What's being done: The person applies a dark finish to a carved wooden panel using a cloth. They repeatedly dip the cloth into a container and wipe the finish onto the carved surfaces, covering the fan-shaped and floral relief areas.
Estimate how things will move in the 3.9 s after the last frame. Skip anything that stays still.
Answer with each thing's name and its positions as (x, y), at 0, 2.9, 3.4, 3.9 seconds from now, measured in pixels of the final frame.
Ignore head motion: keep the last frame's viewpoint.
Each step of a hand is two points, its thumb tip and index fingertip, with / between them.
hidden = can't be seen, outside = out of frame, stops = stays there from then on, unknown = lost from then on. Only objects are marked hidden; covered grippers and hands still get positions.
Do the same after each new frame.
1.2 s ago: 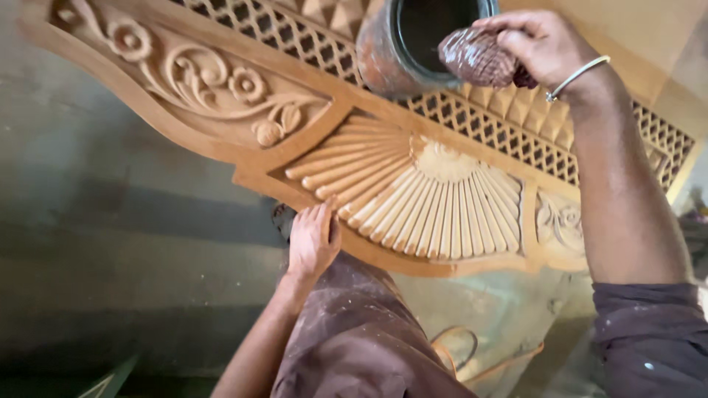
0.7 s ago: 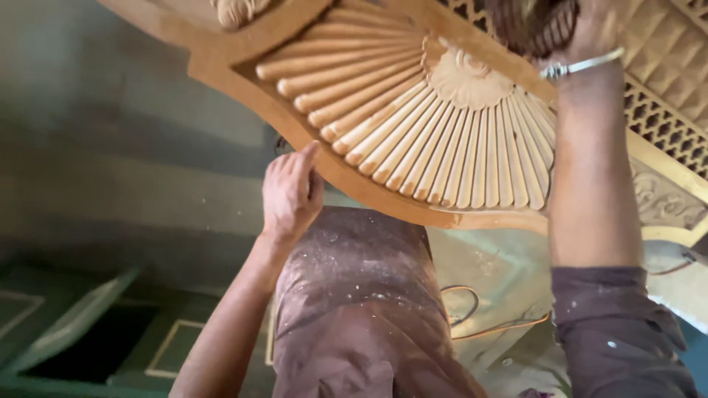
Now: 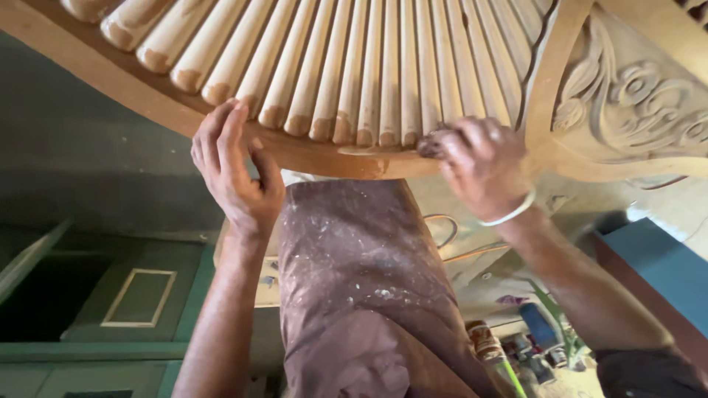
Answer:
brown striped cloth wad: (438, 144) (530, 165) (523, 160) (539, 77)
right hand: (438, 159)/(435, 140) (516, 154)/(534, 149) (513, 157)/(529, 147) (527, 83)/(551, 69)

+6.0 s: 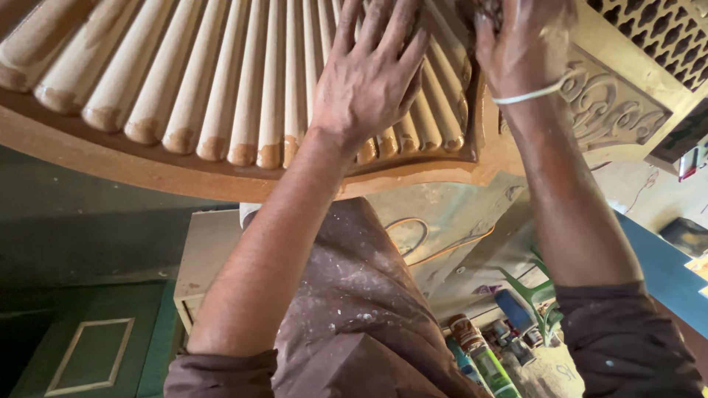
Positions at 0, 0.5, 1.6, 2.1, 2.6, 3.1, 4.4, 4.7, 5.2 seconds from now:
brown striped cloth wad: (482, 13) (493, 20) (474, 0) (506, 8) (521, 108) (530, 165) (521, 189) (494, 155) (495, 148)
left hand: (419, 70)/(422, 20) (419, 73)/(420, 25) (389, 51)/(381, 2) (361, 27)/outside (357, 39)/outside (434, 56)/outside (424, 65)/(447, 4) (429, 63)/(446, 7) (425, 59)/(443, 0)
right hand: (489, 25)/outside (493, 7)/outside (472, 8)/outside (507, 20)/outside outside (521, 189)/(536, 158) (512, 184)/(514, 159) (485, 163)/(504, 148) (492, 157)/(517, 144)

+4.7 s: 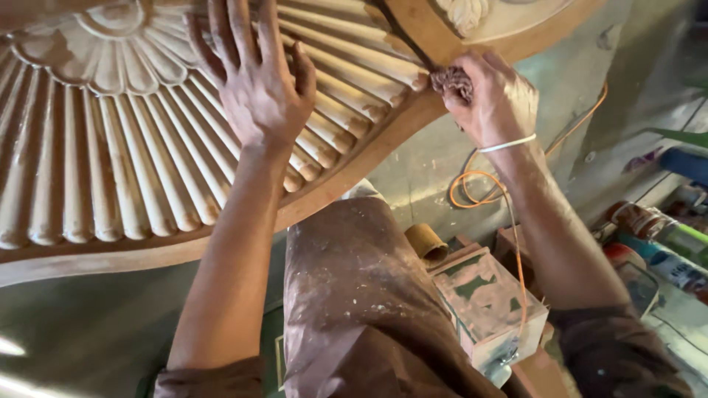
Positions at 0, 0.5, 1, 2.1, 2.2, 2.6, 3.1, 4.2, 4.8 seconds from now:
brown striped cloth wad: (452, 83) (448, 76) (487, 99) (176, 235) (190, 226) (271, 176) (231, 191) (204, 177) (238, 171)
right hand: (450, 97)/(459, 69) (453, 87)/(470, 56) (469, 99)/(478, 69) (226, 253)/(214, 232) (244, 239)/(220, 229) (283, 184)/(245, 146) (244, 192)/(211, 186) (205, 175)/(167, 157) (241, 179)/(215, 166)

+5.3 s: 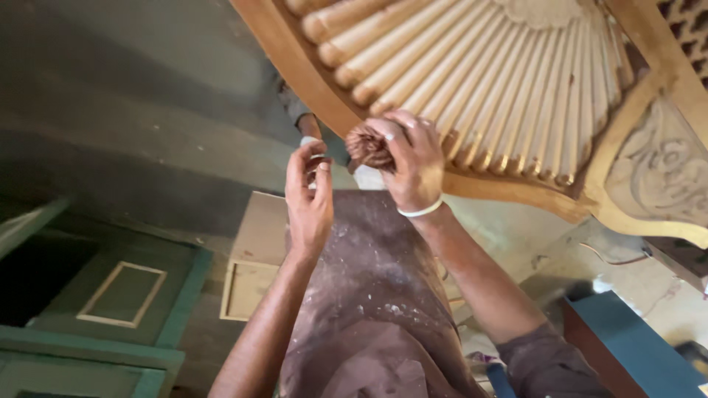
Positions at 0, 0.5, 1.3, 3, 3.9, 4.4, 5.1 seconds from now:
brown striped cloth wad: (370, 147) (349, 100) (309, 9) outside outside outside outside
left hand: (323, 162)/(319, 144) (306, 163)/(308, 150) (300, 150)/(304, 139) (292, 97)/(298, 82) (300, 111)/(308, 101) (302, 100)/(309, 90) (312, 104)/(317, 85)

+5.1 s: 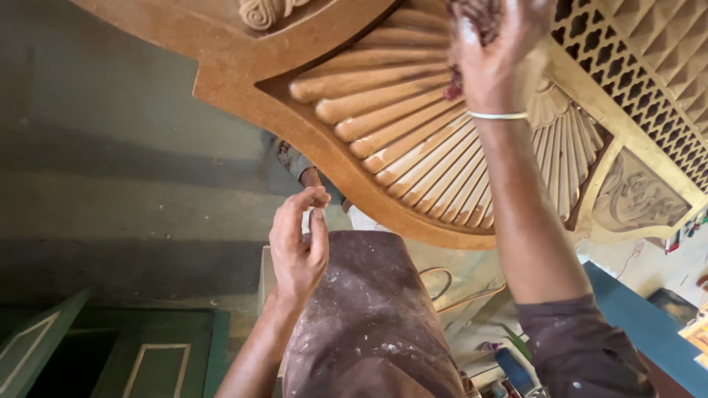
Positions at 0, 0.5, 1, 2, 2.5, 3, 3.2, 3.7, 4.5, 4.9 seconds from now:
brown striped cloth wad: (476, 22) (444, 20) (468, 23) (510, 43) (529, 52) (421, 4) (542, 88) (599, 193) (634, 200) (591, 159)
left hand: (316, 207)/(318, 192) (319, 208)/(319, 192) (313, 210)/(314, 196) (339, 209)/(339, 193) (337, 212)/(341, 192) (346, 216)/(352, 199) (358, 223)/(368, 206) (438, 230)/(454, 214) (521, 182)/(542, 145) (516, 174)/(534, 140)
right hand: (456, 11)/outside (432, 18)/outside (455, 14)/outside unknown

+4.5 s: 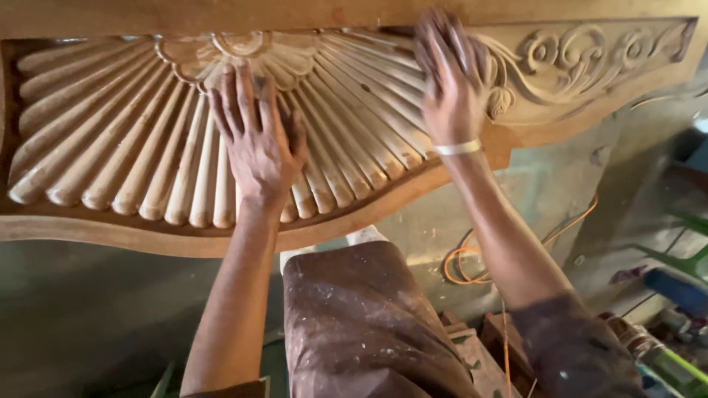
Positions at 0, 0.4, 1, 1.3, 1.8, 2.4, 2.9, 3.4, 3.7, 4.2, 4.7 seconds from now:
brown striped cloth wad: (445, 46) (290, 55) (424, 214) (425, 215) (423, 245) (456, 216) (166, 144) outside outside outside (334, 91)
left hand: (295, 113)/(263, 70) (278, 110)/(239, 73) (394, 38)/(386, 6) (390, 30)/(381, 10) (373, 36)/(369, 36) (355, 288)/(355, 284) (195, 322)/(195, 310) (90, 275)/(78, 255) (104, 253)/(94, 236) (135, 205)/(118, 182) (158, 144)/(145, 112)
right hand: (431, 66)/(429, 27) (308, 69)/(291, 15) (435, 234)/(409, 206) (428, 245)/(414, 206) (432, 254)/(409, 222) (462, 230)/(450, 203) (202, 87)/(129, 85) outside outside outside (360, 108)/(335, 76)

